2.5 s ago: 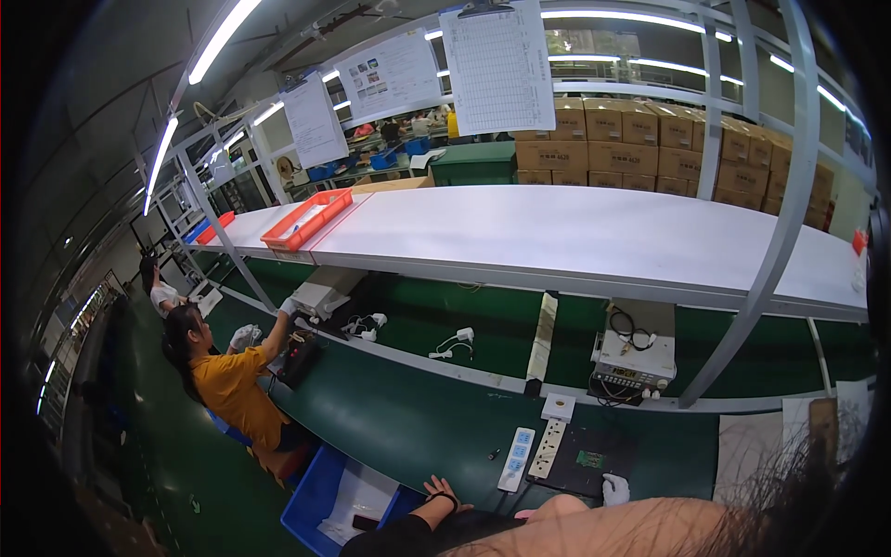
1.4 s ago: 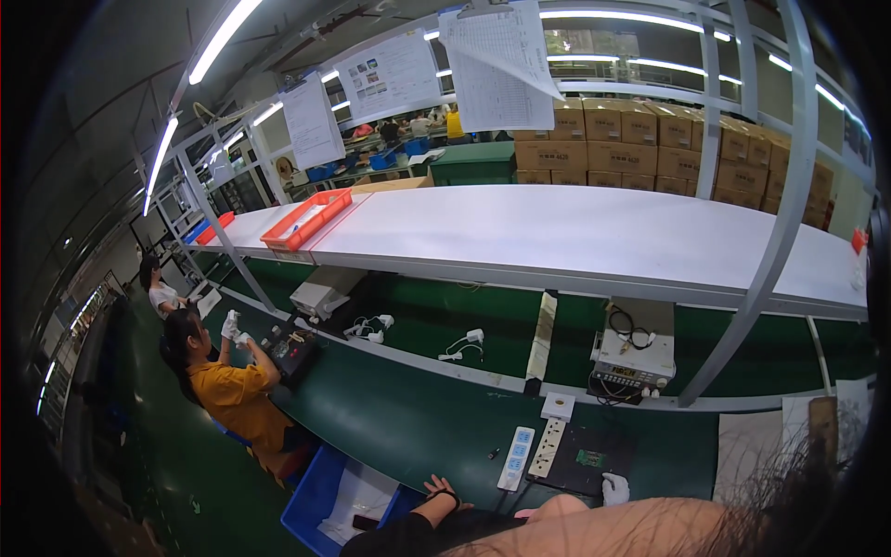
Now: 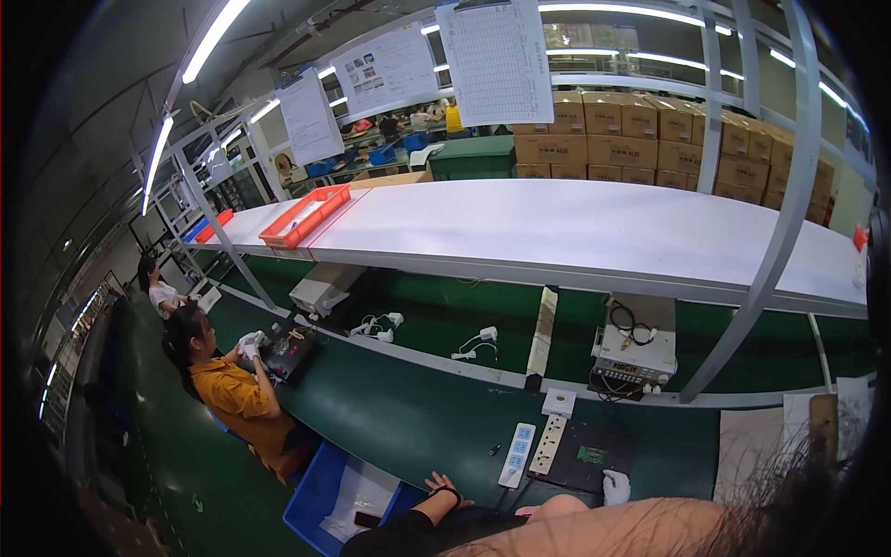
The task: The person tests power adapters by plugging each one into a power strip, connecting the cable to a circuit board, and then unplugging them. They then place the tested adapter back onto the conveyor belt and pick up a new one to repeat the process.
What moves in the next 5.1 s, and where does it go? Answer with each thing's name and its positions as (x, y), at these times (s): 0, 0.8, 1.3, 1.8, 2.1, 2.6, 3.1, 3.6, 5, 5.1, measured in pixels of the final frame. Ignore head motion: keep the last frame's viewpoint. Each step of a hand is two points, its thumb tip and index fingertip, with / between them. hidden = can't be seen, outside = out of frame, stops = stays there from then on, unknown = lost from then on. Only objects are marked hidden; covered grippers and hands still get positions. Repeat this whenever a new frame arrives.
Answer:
white power adapter with cable: (487, 334) (487, 334) (487, 334) (487, 334) (487, 334) (487, 334) (517, 350) (495, 353) (548, 443) (551, 442)

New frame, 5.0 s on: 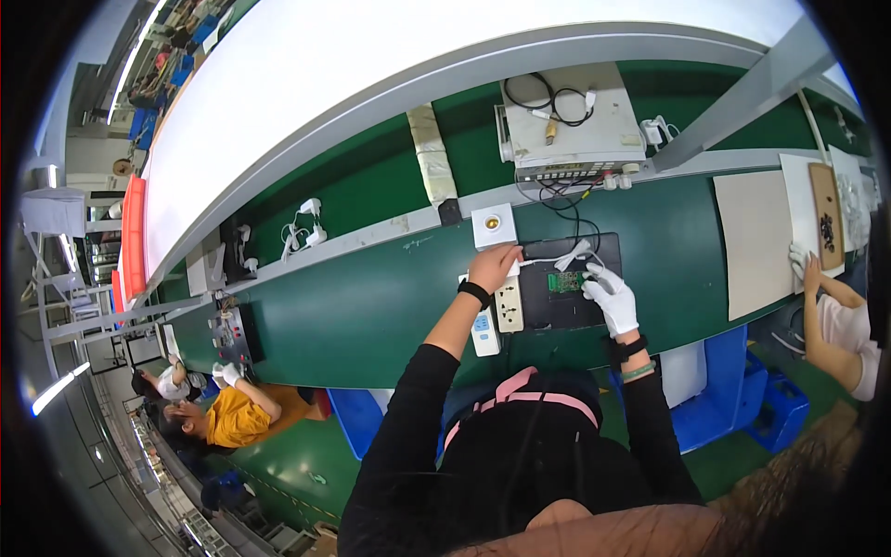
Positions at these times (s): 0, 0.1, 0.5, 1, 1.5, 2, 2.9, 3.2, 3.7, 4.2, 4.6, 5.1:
white power adapter with cable: (316, 237) (316, 237) (316, 237) (316, 237) (316, 237) (339, 242) (457, 353) (488, 292) (512, 301) (517, 305) stops
left hand: (517, 248)/(517, 259) (517, 249)/(517, 259) (520, 246)/(519, 258) (508, 244)/(508, 242) (361, 228)/(363, 228) (333, 233)/(332, 235) (468, 375)/(472, 355) (499, 304)/(496, 286) (527, 314)/(526, 301) stops
right hand: (588, 284)/(587, 270) (582, 280)/(582, 265) (575, 280)/(575, 268) (573, 277)/(574, 261) (574, 285)/(575, 263) (581, 288)/(582, 267) (517, 385)/(510, 347) (570, 376)/(567, 370) (619, 351)/(620, 352) (576, 277)/(571, 269) (569, 279)/(571, 269) (569, 277)/(570, 267)

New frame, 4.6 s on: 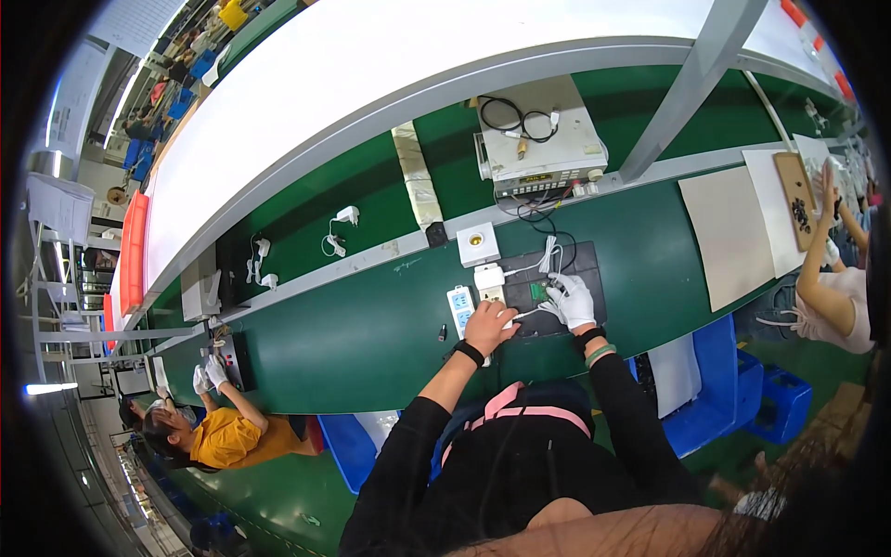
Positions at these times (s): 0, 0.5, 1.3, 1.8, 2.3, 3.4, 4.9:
white power adapter with cable: (489, 276) (489, 276) (489, 276) (489, 276) (489, 276) (489, 276) (372, 310)
left hand: (516, 325)/(514, 314) (516, 325)/(514, 313) (517, 328)/(515, 317) (517, 326)/(516, 316) (517, 326)/(516, 315) (516, 325)/(516, 315) (388, 313)/(368, 298)

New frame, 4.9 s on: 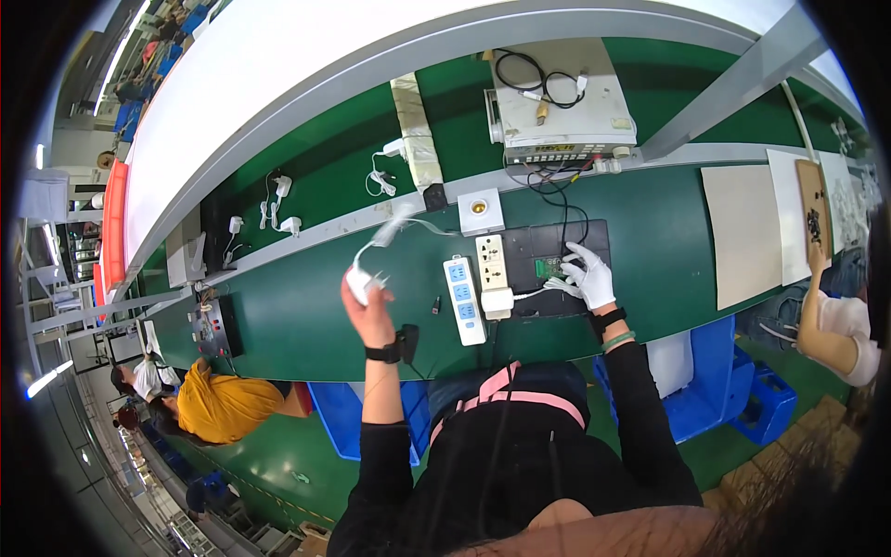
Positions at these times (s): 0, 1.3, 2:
white power adapter with cable: (361, 284) (387, 321) hidden
white power adapter with cable: (395, 148) (391, 151) (451, 306)
left hand: (378, 286)/(356, 269) (398, 165)/(393, 152) (444, 281)/(444, 257)
right hand: (564, 267)/(568, 246) (591, 306)/(597, 281) (529, 357)/(517, 316)

